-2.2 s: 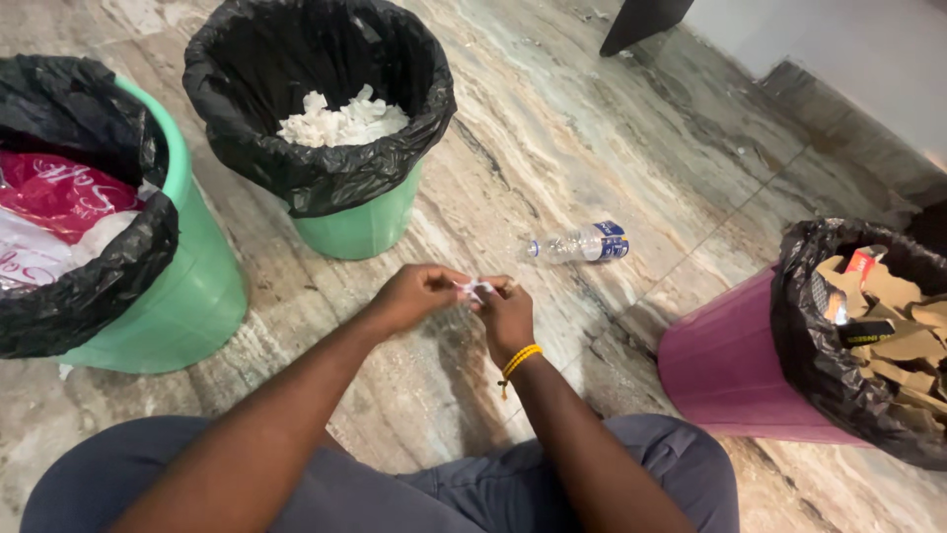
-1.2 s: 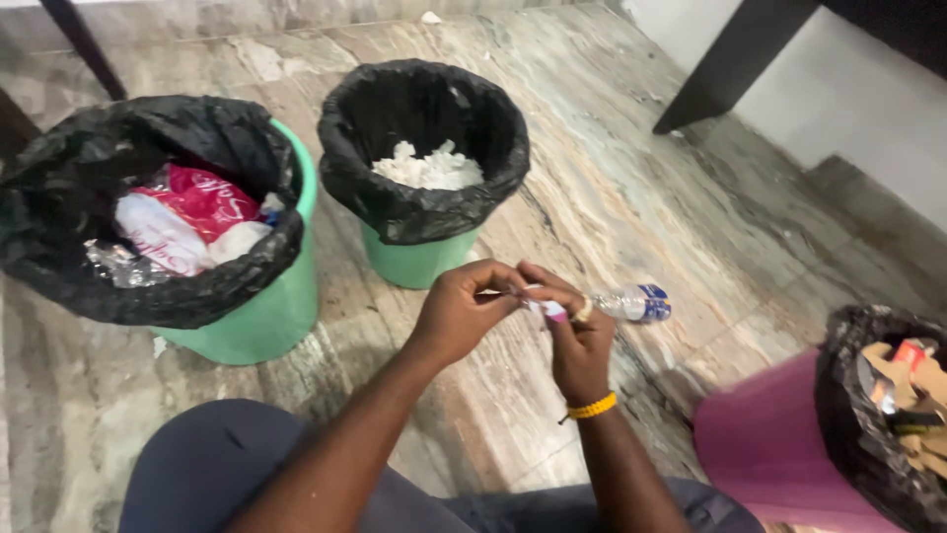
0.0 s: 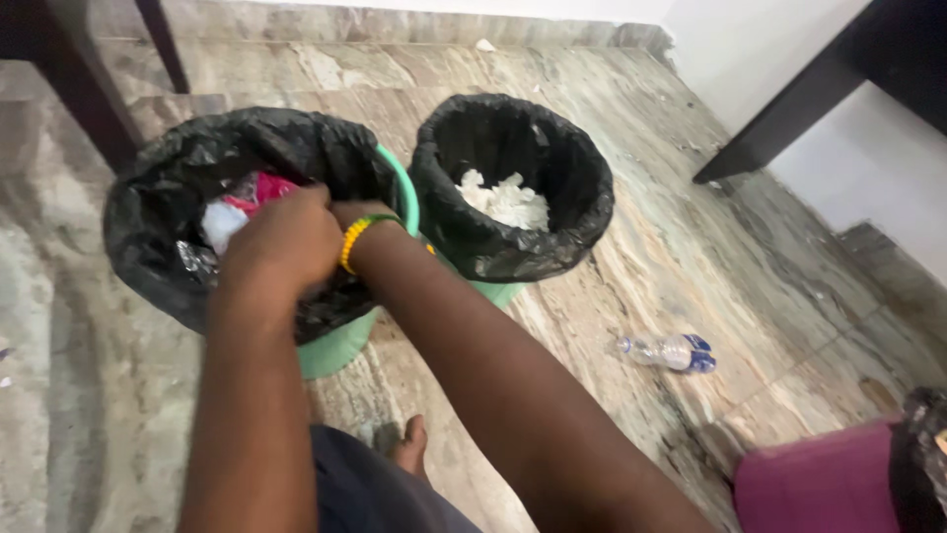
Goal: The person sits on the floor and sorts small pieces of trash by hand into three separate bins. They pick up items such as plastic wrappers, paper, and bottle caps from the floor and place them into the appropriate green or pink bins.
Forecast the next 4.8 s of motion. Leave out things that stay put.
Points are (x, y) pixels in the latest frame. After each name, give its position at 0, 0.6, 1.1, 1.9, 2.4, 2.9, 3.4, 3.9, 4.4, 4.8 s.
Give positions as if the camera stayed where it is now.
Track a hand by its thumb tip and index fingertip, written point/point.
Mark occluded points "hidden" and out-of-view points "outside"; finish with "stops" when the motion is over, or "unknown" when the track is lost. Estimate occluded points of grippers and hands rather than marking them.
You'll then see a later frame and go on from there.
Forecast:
clear plastic bottle with blue label: (667, 352) (667, 352) (687, 338) (553, 355) (534, 361) (558, 339) (579, 325) (568, 321) (577, 295) (451, 182)
left hand: (323, 209)/(324, 199) (561, 218)/(535, 155) (581, 358)/(574, 319) (534, 369)/(537, 326) (494, 378)/(505, 335) (520, 321)/(508, 340) (554, 326)/(548, 291) (547, 294)/(546, 288) (634, 302)/(611, 244) (419, 239)/(392, 152)
right hand: (319, 229)/(323, 228) (474, 219)/(481, 203) (645, 345)/(638, 329) (552, 383)/(558, 339) (569, 391)/(583, 337) (617, 345)/(605, 344) (610, 359)/(633, 327) (574, 374)/(595, 321) (560, 337)/(637, 255) (474, 205)/(553, 110)

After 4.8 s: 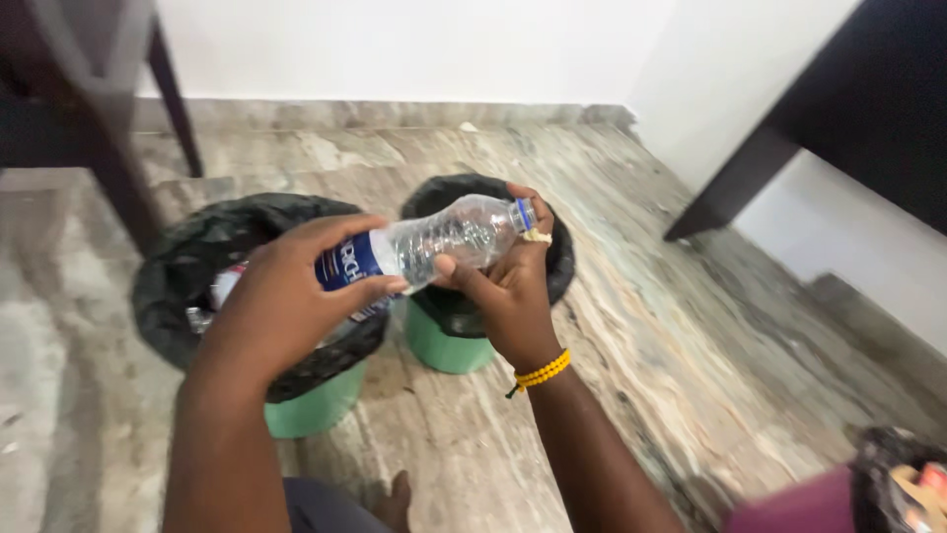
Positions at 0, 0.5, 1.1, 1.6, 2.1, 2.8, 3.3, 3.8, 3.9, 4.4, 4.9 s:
clear plastic bottle with blue label: (426, 246) (299, 236) (297, 264) (295, 286) stops
green bin with black liner holding white paper: (476, 281) (476, 281) (476, 281) (476, 281) (476, 281) (476, 281) (476, 281) (476, 281) (476, 281) (476, 281) (493, 265)
tiny white paper scrap: (203, 414) (203, 414) (203, 414) (203, 414) (203, 414) hidden hidden (409, 384) (428, 376) (501, 246) hidden
left hand: (399, 294)/(377, 223) (220, 235)/(198, 221) (212, 247)/(218, 237) (175, 243)/(170, 230) (126, 319)/(152, 312) (268, 456)/(265, 451) (301, 475)/(312, 454) (410, 386)/(416, 380) (424, 377)/(427, 371) (494, 251)/(498, 240) (471, 255)/(473, 212)
right hand: (446, 264)/(509, 186) (296, 257)/(298, 196) (246, 325)/(248, 312) (285, 336)/(273, 298) (277, 368)/(249, 354) (277, 459)/(266, 443) (394, 416)/(391, 417) (419, 386)/(417, 378) (436, 378)/(435, 369) (512, 240)/(513, 237) (554, 261)/(565, 259)

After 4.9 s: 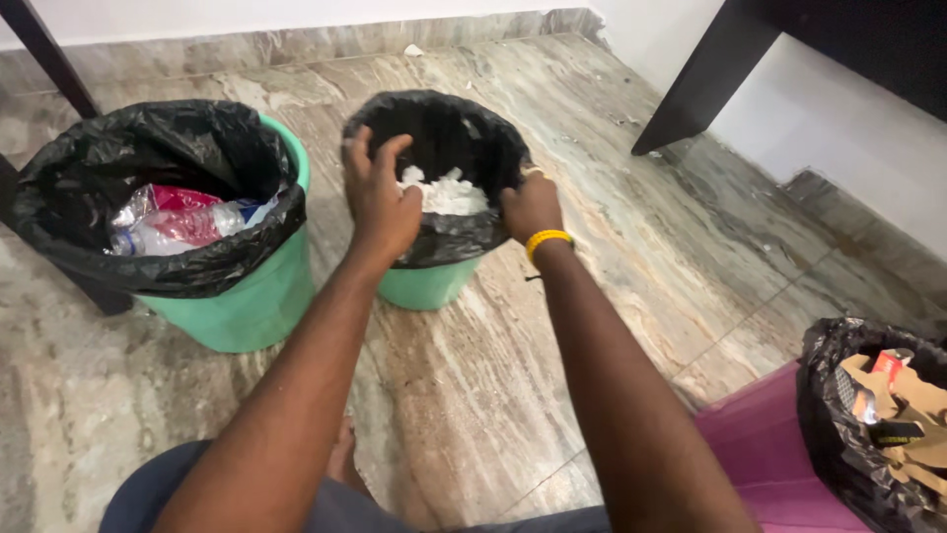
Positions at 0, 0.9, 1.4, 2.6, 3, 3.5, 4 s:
large green bin with black liner holding plastic waste: (175, 225) (175, 225) (175, 225) (369, 200) (298, 217) (306, 210) (306, 210)
green bin with black liner holding white paper: (436, 198) (546, 192) (537, 201) stops
pink bin with black liner holding cardboard: (836, 437) (836, 437) (836, 437) (836, 437) (836, 437) (836, 437) outside
left hand: (409, 189)/(404, 139) (493, 199)/(483, 190) (229, 326)/(205, 334) (327, 222)/(260, 195) (256, 237)/(170, 220) (491, 230)/(498, 176) (732, 342)/(813, 304)
right hand: (511, 189)/(524, 187) (618, 197)/(618, 182) (499, 182)/(533, 137) (412, 194)/(406, 201) (371, 207)/(385, 212) (539, 220)/(538, 208) (772, 381)/(833, 346)

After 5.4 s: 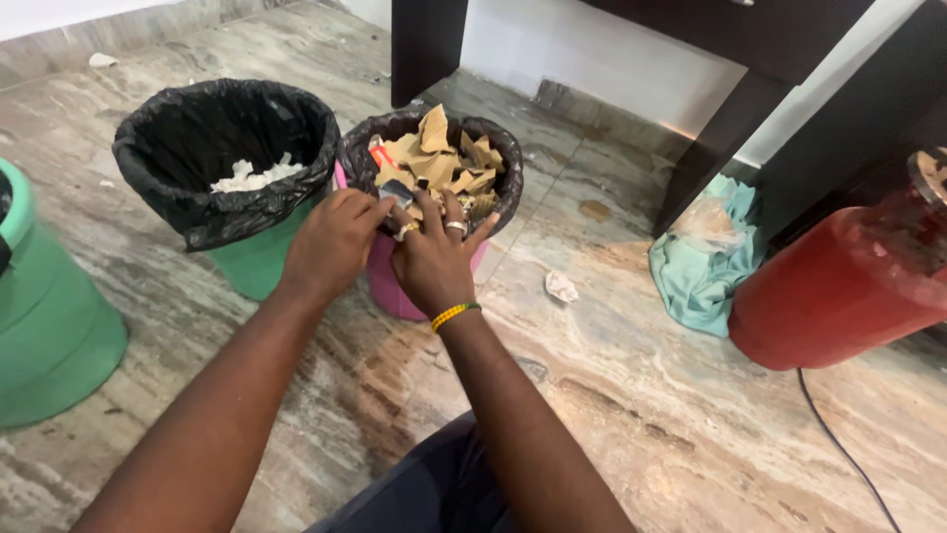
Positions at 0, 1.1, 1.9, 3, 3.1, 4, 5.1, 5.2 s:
crumpled white paper piece: (561, 287) (561, 287) hidden (551, 307) (555, 303) (563, 206) (208, 230) (212, 227)
left hand: (372, 228)/(389, 198) (419, 255)/(426, 195) (546, 265)/(572, 232) (548, 317)/(551, 295) (552, 305)/(551, 300) (556, 209)/(556, 196) (162, 265)/(158, 212) (181, 239)/(182, 192)
right hand: (399, 250)/(397, 208) (441, 268)/(417, 217) (587, 282)/(573, 235) (555, 317)/(562, 310) (556, 305)/(567, 296) (579, 211)/(574, 196) (224, 230)/(218, 219) (231, 240)/(223, 232)

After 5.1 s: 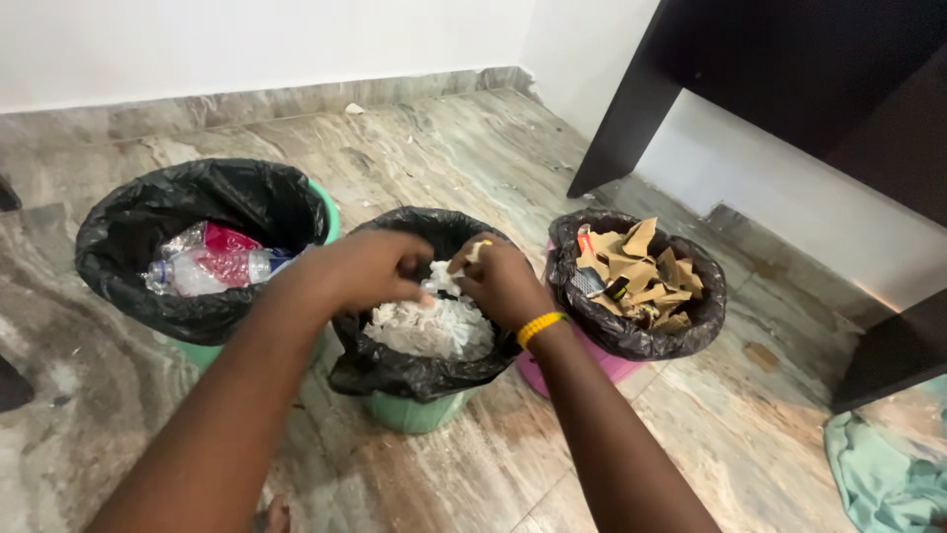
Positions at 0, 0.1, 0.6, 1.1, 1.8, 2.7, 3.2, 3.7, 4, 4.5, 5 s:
left hand: (422, 302)/(422, 256) (424, 278)/(431, 239) (416, 314)/(414, 311) (439, 304)/(435, 295) (690, 317)/(676, 308) outside outside/(679, 530) (676, 531)/(662, 516) (709, 456)/(681, 459) (614, 277)/(607, 273) (638, 302)/(635, 276)
right hand: (459, 282)/(457, 271) (450, 287)/(445, 278) (445, 319)/(440, 316) (457, 296)/(458, 295) (710, 354)/(716, 342) outside outside outside/(692, 528) (710, 456)/(701, 447) (636, 291)/(633, 280) (615, 327)/(635, 279)

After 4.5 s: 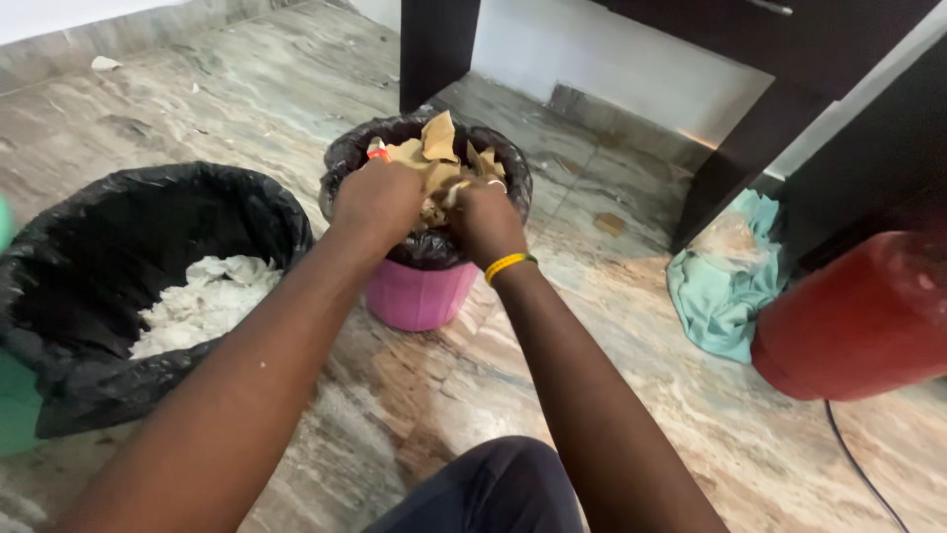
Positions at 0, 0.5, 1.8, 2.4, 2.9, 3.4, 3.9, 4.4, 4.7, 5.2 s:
small brown cardboard piece: (608, 224) (608, 224) (608, 224) (590, 234) (522, 321) (475, 313) (354, 225) (242, 220) (368, 135) hidden
left hand: (418, 197)/(413, 194) (439, 218)/(429, 190) (583, 258)/(587, 224) (561, 280)/(579, 242) (509, 343)/(508, 326) (470, 317)/(462, 313) (312, 252)/(317, 215) (198, 211)/(206, 188) (335, 153)/(338, 125) (444, 227)/(426, 190)
right hand: (442, 205)/(436, 195) (429, 250)/(435, 193) (604, 279)/(623, 234) (596, 262)/(594, 251) (521, 334)/(520, 298) (479, 321)/(475, 320) (342, 240)/(336, 225) (262, 213)/(230, 182) (363, 155)/(362, 127) (444, 174)/(449, 177)

